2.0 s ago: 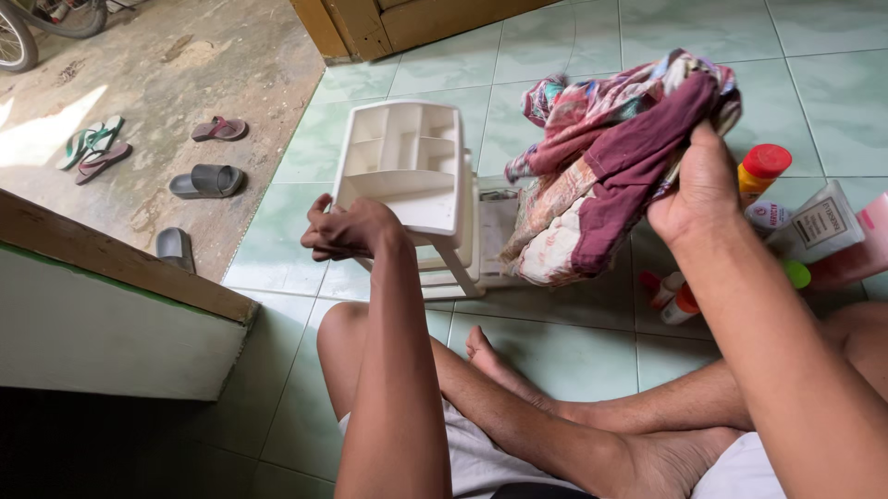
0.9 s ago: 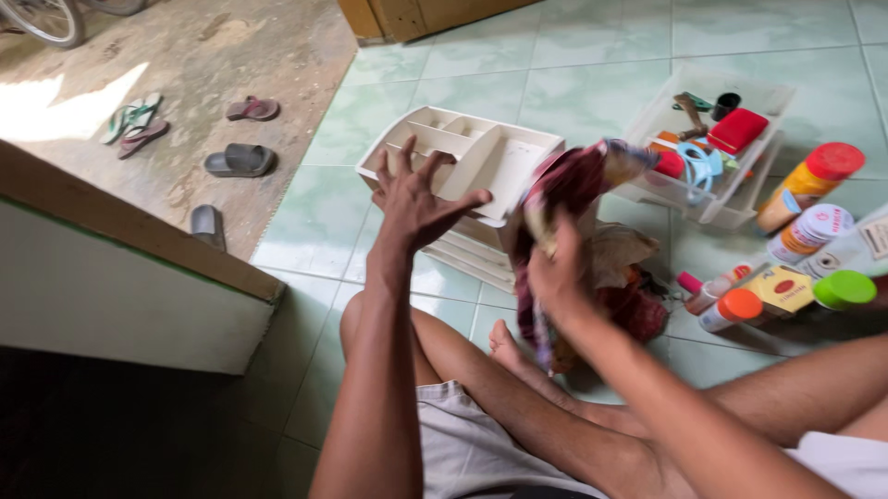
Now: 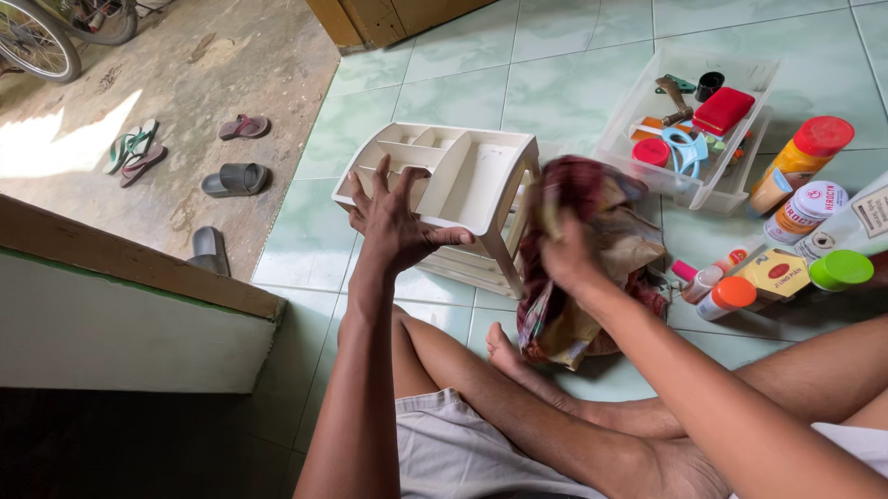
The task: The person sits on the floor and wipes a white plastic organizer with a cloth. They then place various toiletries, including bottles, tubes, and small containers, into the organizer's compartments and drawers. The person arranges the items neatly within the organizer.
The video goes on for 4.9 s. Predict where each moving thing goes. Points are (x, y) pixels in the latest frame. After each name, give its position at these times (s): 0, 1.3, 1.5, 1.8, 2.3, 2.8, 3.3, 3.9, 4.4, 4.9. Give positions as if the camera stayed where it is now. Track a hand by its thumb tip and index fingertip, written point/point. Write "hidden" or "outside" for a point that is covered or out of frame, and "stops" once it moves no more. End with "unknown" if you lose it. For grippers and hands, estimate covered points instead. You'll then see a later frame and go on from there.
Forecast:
white plastic organizer: (444, 201) (479, 185) (491, 186) (476, 172) (478, 176) (483, 176) (486, 184) (460, 202) (431, 210) (447, 203)
multicolored patterned cloth: (586, 256) (592, 253) (596, 247) (569, 274) (580, 267) (580, 265) (596, 266) (592, 223) (518, 242) (582, 188)
left hand: (477, 245)/(427, 174) (439, 214)/(399, 241) (494, 187)/(456, 146) (501, 197)/(462, 156) (503, 221)/(459, 156) (509, 220)/(425, 154) (507, 222)/(402, 168) (461, 244)/(371, 186) (452, 248)/(370, 185) (430, 254)/(367, 198)
right hand: (549, 244)/(552, 224) (607, 162)/(607, 140) (575, 136)/(587, 113) (537, 269)/(531, 259) (523, 277)/(519, 251) (551, 218)/(556, 205) (589, 210)/(597, 195) (625, 124)/(611, 138) (465, 168)/(460, 156) (523, 70)/(500, 69)

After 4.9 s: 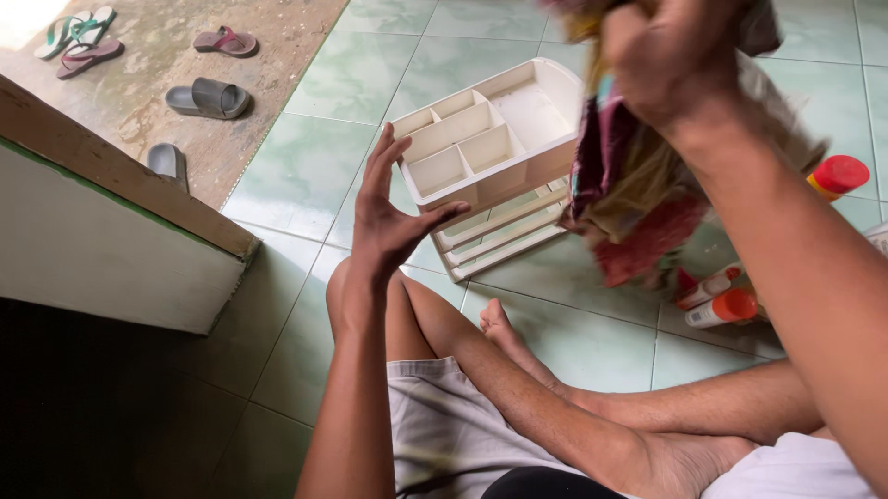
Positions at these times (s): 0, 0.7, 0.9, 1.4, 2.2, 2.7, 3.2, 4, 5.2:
white plastic organizer: (493, 159) (431, 173) (431, 175) (436, 182) (439, 178) (435, 178) (446, 164) (456, 155) (475, 141)
multicolored patterned cloth: (652, 166) (499, 98) (504, 106) (521, 130) (516, 158) (530, 166) (554, 164) (567, 208) (613, 265)
left hand: (464, 210)/(407, 137) (461, 184)/(396, 127) (460, 183)/(401, 128) (462, 194)/(405, 143) (470, 191)/(410, 143) (456, 200)/(416, 147) (476, 198)/(408, 151) (449, 176)/(395, 126) (598, 204)/(594, 204)
right hand: (627, 27)/(602, 21) (453, 205)/(433, 185) (466, 213)/(449, 189) (467, 203)/(427, 187) (432, 175)/(473, 167) (443, 189)/(474, 178) (512, 67)/(501, 69) (637, 172)/(613, 141) (597, 261)/(624, 191)

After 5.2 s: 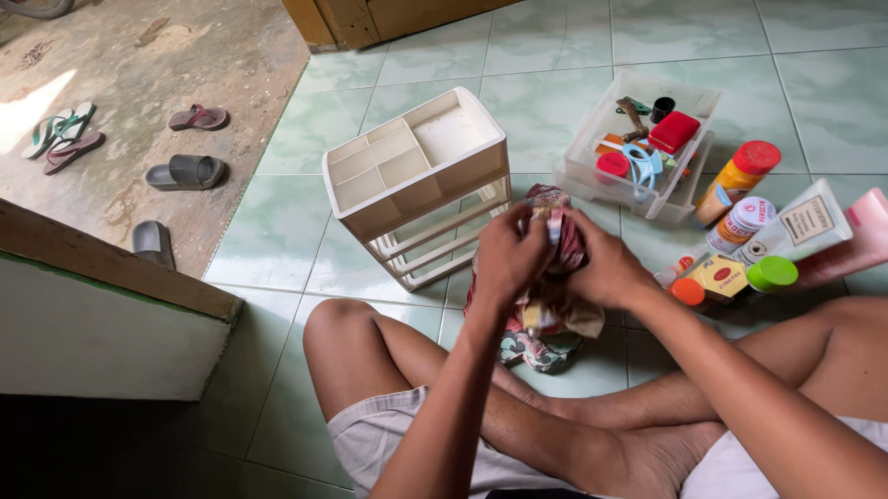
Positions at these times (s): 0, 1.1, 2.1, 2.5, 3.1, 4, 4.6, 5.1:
white plastic organizer: (419, 183) (343, 177) (414, 166) (413, 164) (466, 167) (496, 157) (489, 149) (472, 158)
multicolored patterned cloth: (544, 277) (460, 85) (472, 72) stops
clear drawer with papers: hidden (429, 149) (429, 149) (510, 236) (509, 275) (533, 269) (523, 240) (499, 253)
left hand: (538, 223)/(537, 224) (386, 184)/(348, 197) (365, 186)/(314, 186) (416, 205)/(358, 200) (402, 197)/(392, 169) (494, 301)/(451, 227) (490, 278)/(455, 228) (444, 284)/(412, 228)
right hand: (550, 276)/(564, 208) (429, 127)/(438, 79) (478, 241)/(467, 203) (527, 269)/(551, 259) (516, 304)/(524, 320) (556, 286)/(542, 294) (539, 242)/(531, 262) (538, 272)/(564, 190)

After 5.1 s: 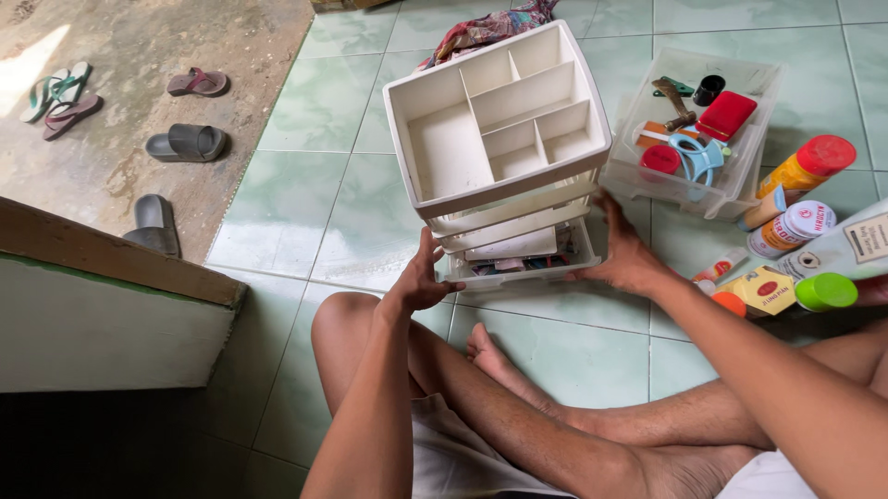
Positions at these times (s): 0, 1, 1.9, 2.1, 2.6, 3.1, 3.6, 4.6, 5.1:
white plastic organizer: (499, 146) (508, 161) (507, 153) stops
clear drawer with red case and blue clip: (690, 125) (690, 125) (690, 125) (690, 125) (690, 125) (690, 125) (690, 125) (719, 118) (705, 127)
left hand: (464, 287)/(430, 223) (456, 272)/(442, 258) (644, 300)/(631, 277) (670, 290)/(665, 258) (670, 287)/(669, 251) (714, 259)/(690, 224) (738, 196)/(702, 197) (753, 192)/(693, 156) (722, 186)/(669, 157)
right hand: (569, 280)/(604, 189) (592, 267)/(611, 248) (630, 417)/(644, 416) (637, 411)/(658, 414) (640, 412)/(654, 415) (643, 393)/(671, 410) (651, 395)/(678, 408) (661, 395)/(681, 401) (646, 388)/(684, 404)

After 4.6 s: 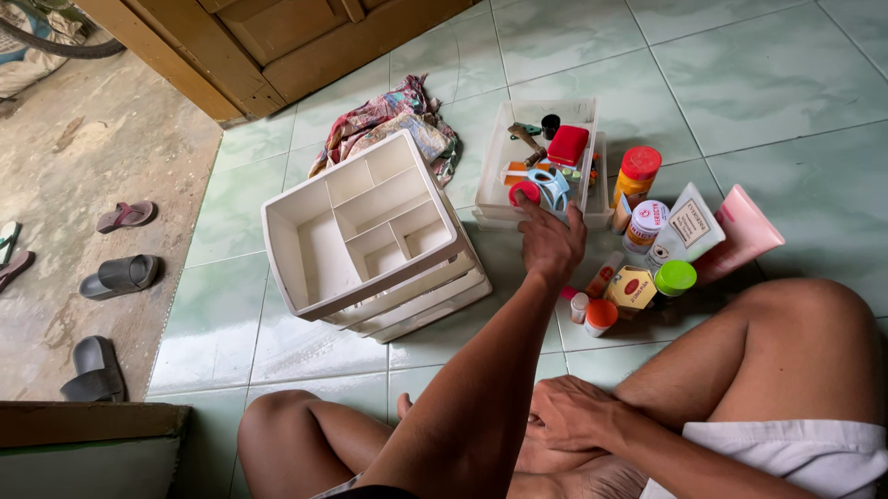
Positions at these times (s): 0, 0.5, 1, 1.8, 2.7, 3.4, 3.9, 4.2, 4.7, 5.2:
clear drawer with red case and blue clip: (541, 157) (529, 168) (525, 180) (579, 241) (420, 390) (416, 367) (425, 352) (423, 352) (434, 352) (455, 332)
left hand: (571, 216)/(518, 198) (538, 221)/(495, 206) (520, 240)/(477, 216) (514, 362)/(477, 302) outside/(339, 451) (356, 450)/(338, 426) (343, 394)/(339, 385) (319, 348)/(311, 336) (332, 359)/(338, 342) (353, 371)/(342, 342)
right hand: (533, 424)/(553, 424) (513, 424)/(552, 428) (510, 444)/(535, 445) (510, 434)/(537, 434) (494, 426)/(495, 408) (466, 409)/(477, 387) (470, 387)/(483, 365) (472, 386)/(481, 364) (488, 367)/(491, 354) (505, 330)/(507, 319)

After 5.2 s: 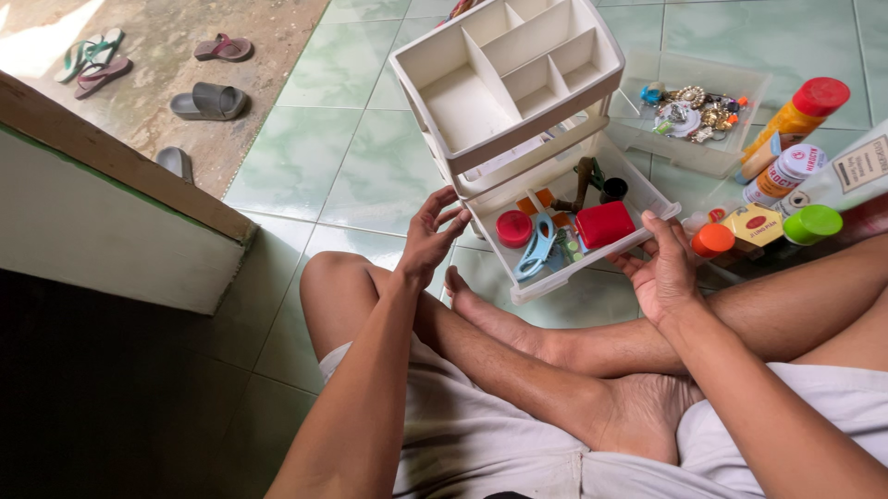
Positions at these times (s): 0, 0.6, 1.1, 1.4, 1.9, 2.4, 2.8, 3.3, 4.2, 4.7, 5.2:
white plastic organizer: (508, 94) (477, 99) (476, 99) (483, 97) (483, 95) (481, 96) (482, 100) (485, 101) (415, 109) stops
clear drawer with red case and blue clip: (569, 219) (568, 206) (566, 209) (559, 213) (557, 213) (549, 212) (548, 213) (552, 226) (573, 231) (585, 217) (585, 217)
left hand: (469, 214)/(459, 189) (469, 209)/(457, 191) (464, 177)/(432, 184) (452, 171)/(420, 162) (447, 173)/(424, 150) (446, 177)/(430, 156) (447, 176)/(434, 157) (445, 170)/(454, 183) (375, 195)/(357, 207) (563, 247)/(545, 213) (684, 245)/(724, 195)
right hand: (650, 215)/(647, 211) (647, 206)/(635, 207) (648, 202)/(631, 211) (644, 205)/(622, 211) (640, 210)/(621, 212) (634, 212)/(612, 216) (632, 217)/(608, 221) (631, 223)/(614, 227) (635, 240)/(629, 246) (634, 265)/(634, 251) (715, 254)/(732, 213)

